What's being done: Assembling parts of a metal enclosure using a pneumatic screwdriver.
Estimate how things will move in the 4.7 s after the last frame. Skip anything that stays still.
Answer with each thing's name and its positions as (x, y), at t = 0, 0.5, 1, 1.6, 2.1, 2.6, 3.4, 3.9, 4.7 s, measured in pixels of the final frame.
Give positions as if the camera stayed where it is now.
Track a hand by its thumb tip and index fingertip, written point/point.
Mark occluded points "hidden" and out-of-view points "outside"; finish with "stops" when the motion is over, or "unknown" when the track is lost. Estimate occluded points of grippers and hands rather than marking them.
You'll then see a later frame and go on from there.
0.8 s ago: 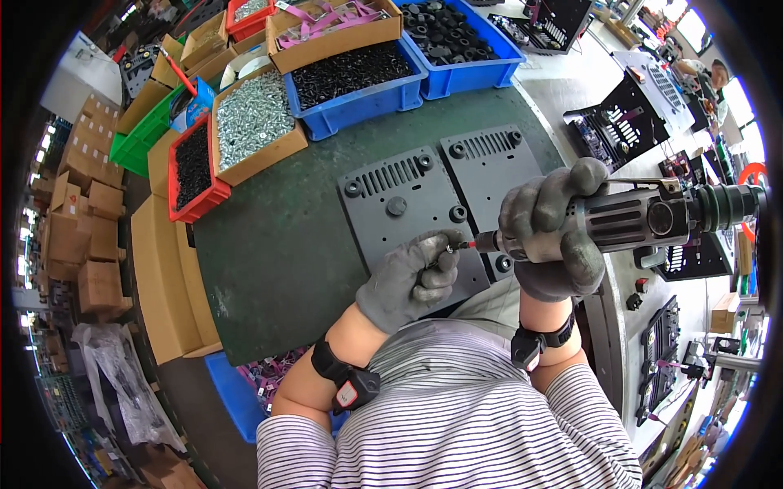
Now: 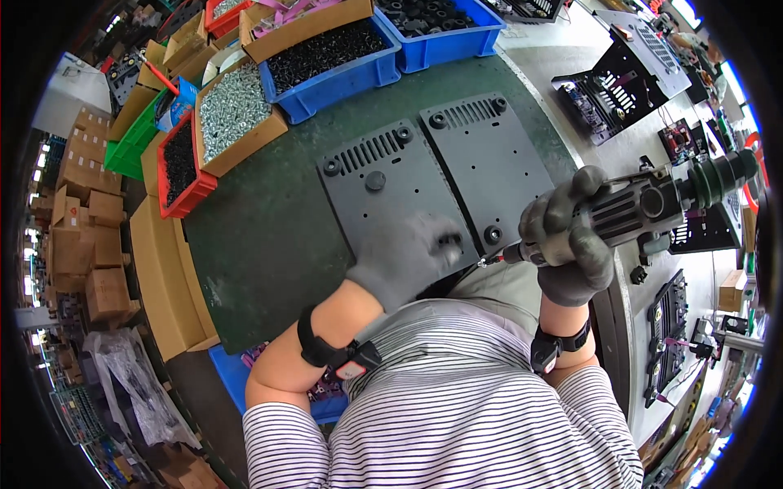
pneumatic screwdriver: (612, 218) (542, 219) (545, 206) (628, 186) (556, 141) (526, 175) (574, 176) (580, 161) (542, 220)
round black rubber foot: (449, 246) hidden hidden (472, 247) stops
round black rubber foot: (376, 181) (376, 181) (376, 181) (376, 181) (376, 181) (376, 181) (390, 219) stops
handful of silver screws: hidden hidden hidden (387, 211) (392, 230) hidden hidden (393, 261) hidden
small silver screw: hidden hidden hidden hidden (405, 216) hidden hidden (423, 238) (425, 232)
left hand: (454, 250)/(455, 230) (461, 270)/(446, 253) (466, 263)/(454, 240) (395, 186)/(418, 182) (385, 206)/(414, 205) (391, 217)/(424, 223) (399, 219)/(392, 203) (391, 222)/(429, 223) (405, 228)/(429, 233)
right hand: (581, 239)/(581, 169) (471, 254)/(494, 217) (476, 256)/(483, 188) (592, 219)/(588, 137) (491, 174)/(503, 76) (478, 214)/(486, 105) (549, 202)/(541, 131) (575, 184)/(547, 98) (506, 245)/(518, 138)

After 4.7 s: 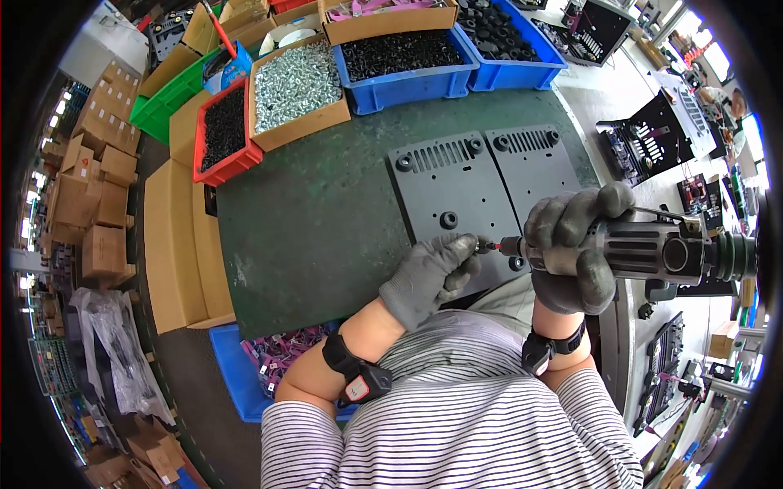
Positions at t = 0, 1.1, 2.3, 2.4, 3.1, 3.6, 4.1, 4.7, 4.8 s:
pneumatic screwdriver: (618, 248) (534, 258) (466, 215) (493, 208) (493, 256) (501, 253) stops
round black rubber foot: (449, 220) (449, 290) stops
left hand: (465, 238)/(484, 246) (450, 300)/(446, 278) (454, 291)/(443, 251) (452, 274)/(438, 236) (427, 208)/(430, 174) (268, 56)/(268, 61) (251, 97)/(249, 87) (218, 145)/(215, 141) (218, 145)/(214, 141)
right hand: (589, 264)/(608, 182) (476, 290)/(495, 225) (437, 270)/(430, 200) (504, 267)/(455, 168) (497, 287)/(474, 267) (505, 275)/(476, 257) (510, 274)/(481, 255) stops

